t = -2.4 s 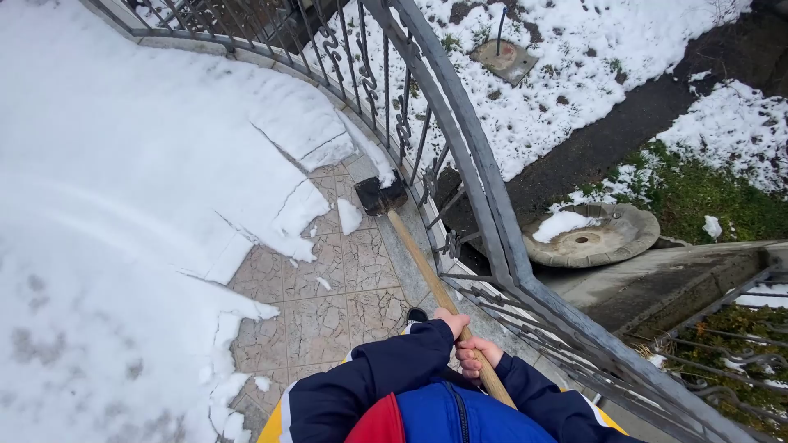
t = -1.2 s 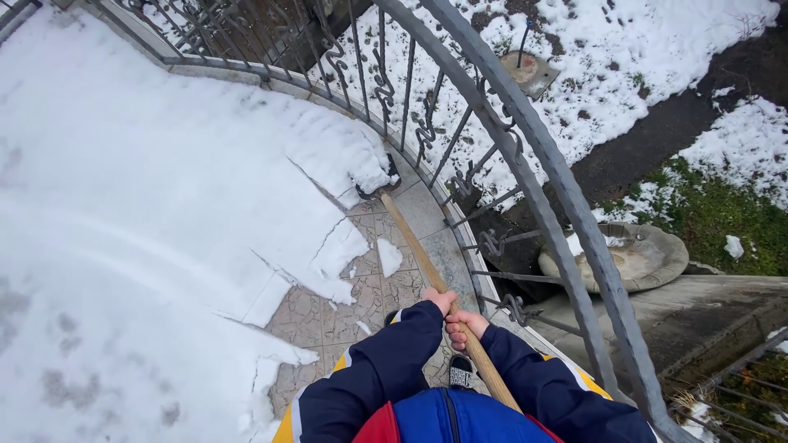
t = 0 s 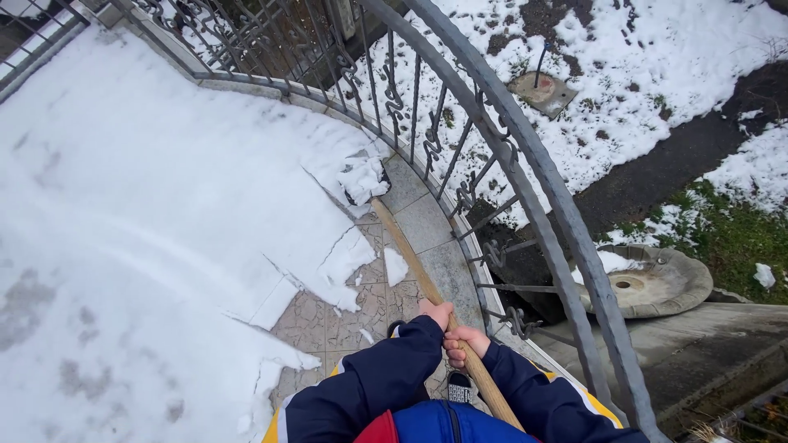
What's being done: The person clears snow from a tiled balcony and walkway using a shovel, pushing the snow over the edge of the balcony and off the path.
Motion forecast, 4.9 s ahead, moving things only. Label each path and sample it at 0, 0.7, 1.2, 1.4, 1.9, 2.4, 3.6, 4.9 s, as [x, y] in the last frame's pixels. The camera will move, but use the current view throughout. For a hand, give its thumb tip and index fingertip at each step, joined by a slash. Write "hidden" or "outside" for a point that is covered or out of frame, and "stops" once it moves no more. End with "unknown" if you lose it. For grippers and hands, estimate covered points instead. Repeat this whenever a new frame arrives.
black shovel with wooden handle: [410, 256] [443, 348] [414, 412] outside outside outside outside outside
left hand: [451, 309]/[437, 309] [506, 393]/[490, 389] [491, 439]/[477, 442] outside outside outside outside outside
right hand: [446, 334]/[456, 344] [510, 424]/[525, 433] outside outside outside outside outside outside

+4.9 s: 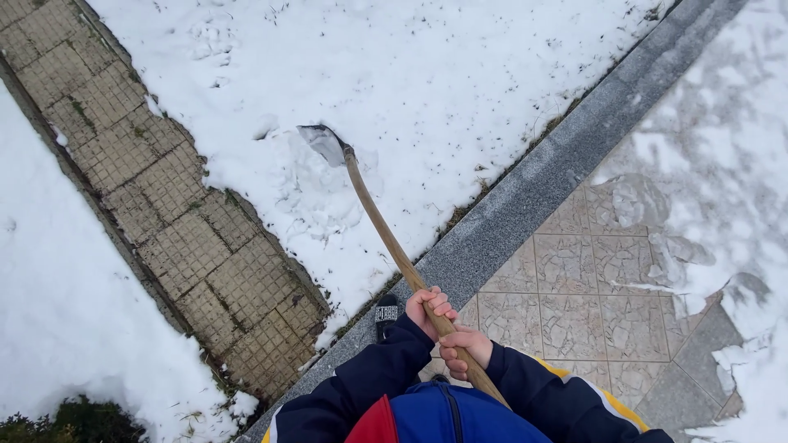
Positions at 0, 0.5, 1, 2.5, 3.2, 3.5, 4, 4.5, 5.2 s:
black shovel with wooden handle: [389, 240] [354, 186] [353, 178] [487, 264] [574, 440] outside outside outside outside
left hand: [437, 297]/[429, 299] [402, 228]/[392, 239] [400, 218]/[399, 227] [483, 311]/[478, 311] outside outside outside outside outside
right hand: [439, 341]/[448, 341] [408, 283]/[420, 274] [395, 260]/[404, 251] [463, 352]/[468, 359] outside outside outside outside outside

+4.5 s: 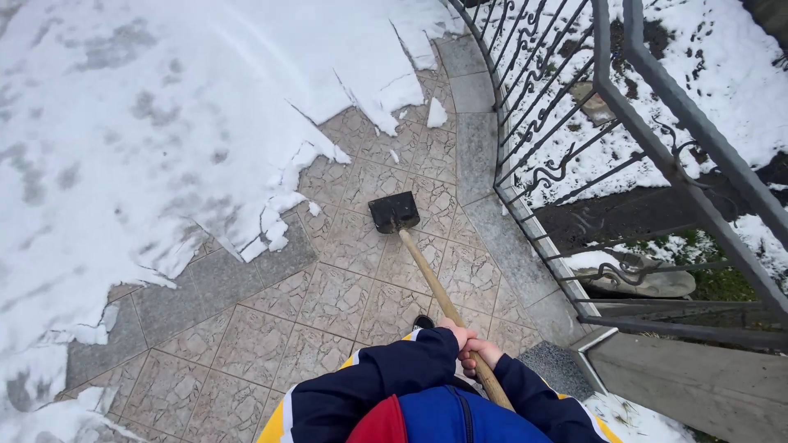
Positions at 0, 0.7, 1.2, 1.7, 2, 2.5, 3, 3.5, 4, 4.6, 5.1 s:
black shovel with wooden handle: [428, 273] [465, 203] [462, 157] [468, 105] [469, 94] [453, 68] [441, 45] [440, 29] [438, 30] [422, 94] [379, 161]
left hand: [475, 332]/[462, 337] [499, 256]/[483, 259] [485, 206]/[479, 208] [499, 140]/[489, 150] [496, 119]/[491, 130] [483, 90]/[477, 101] [465, 66]/[459, 82] [474, 54]/[474, 60] [477, 66]/[473, 69] [476, 110]/[481, 114] [438, 161]/[444, 162]
right hand: [463, 348]/[467, 355] [481, 274]/[484, 277] [474, 212]/[471, 217] [488, 152]/[486, 153] [491, 136]/[489, 136] [477, 105]/[473, 108] [460, 68]/[456, 75] [463, 69]/[461, 74] [474, 75]/[479, 77] [480, 126]/[476, 128] [451, 176]/[448, 173]

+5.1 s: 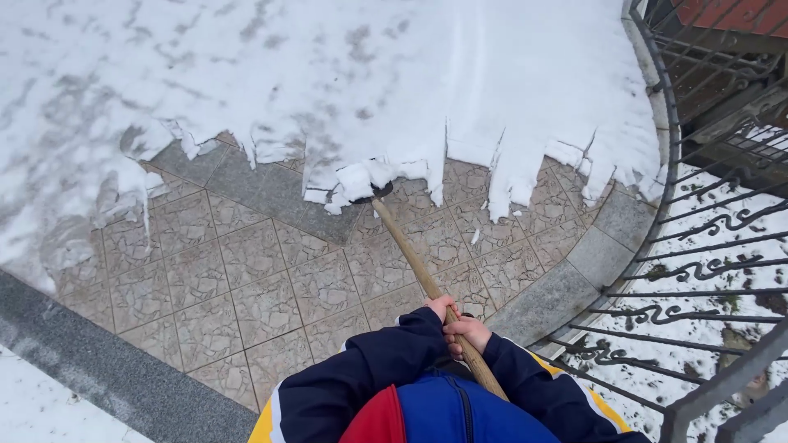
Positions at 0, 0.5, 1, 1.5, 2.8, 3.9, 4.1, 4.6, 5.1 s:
black shovel with wooden handle: [409, 253] [332, 280] [298, 299] [266, 345] outside outside outside outside outside
left hand: [454, 302]/[457, 309] [391, 314]/[397, 319] [365, 306]/[366, 310] [334, 323]/[335, 327] outside outside outside outside outside
right hand: [442, 329]/[446, 323] [385, 345]/[388, 335] [370, 334]/[374, 332] [343, 347]/[353, 342] outside outside outside outside outside

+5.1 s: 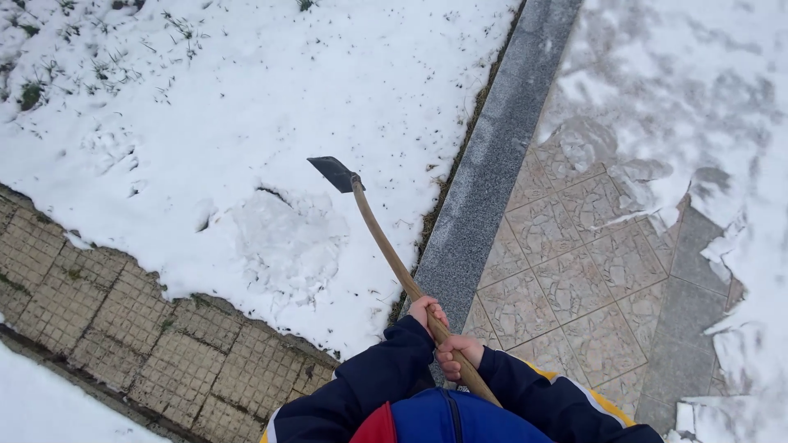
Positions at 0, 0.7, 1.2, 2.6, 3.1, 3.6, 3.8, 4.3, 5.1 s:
black shovel with wooden handle: [392, 256] [552, 357] outside outside outside outside outside outside outside
left hand: [438, 300]/[428, 308] outside outside outside outside outside outside outside outside
right hand: [441, 350]/[451, 356] outside outside outside outside outside outside outside outside

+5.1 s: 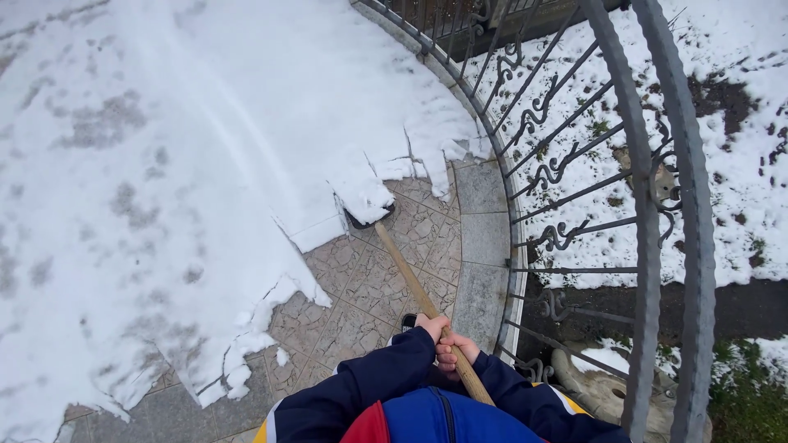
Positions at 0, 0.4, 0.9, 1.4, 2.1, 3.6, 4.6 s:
black shovel with wooden handle: [408, 272] [401, 280] [351, 341] [308, 406] outside outside outside
left hand: [447, 322]/[440, 326] [447, 338]/[440, 342] [400, 405]/[394, 405] outside outside outside outside
right hand: [439, 339]/[449, 349] [440, 354]/[450, 364] [402, 411]/[413, 422] outside outside outside outside

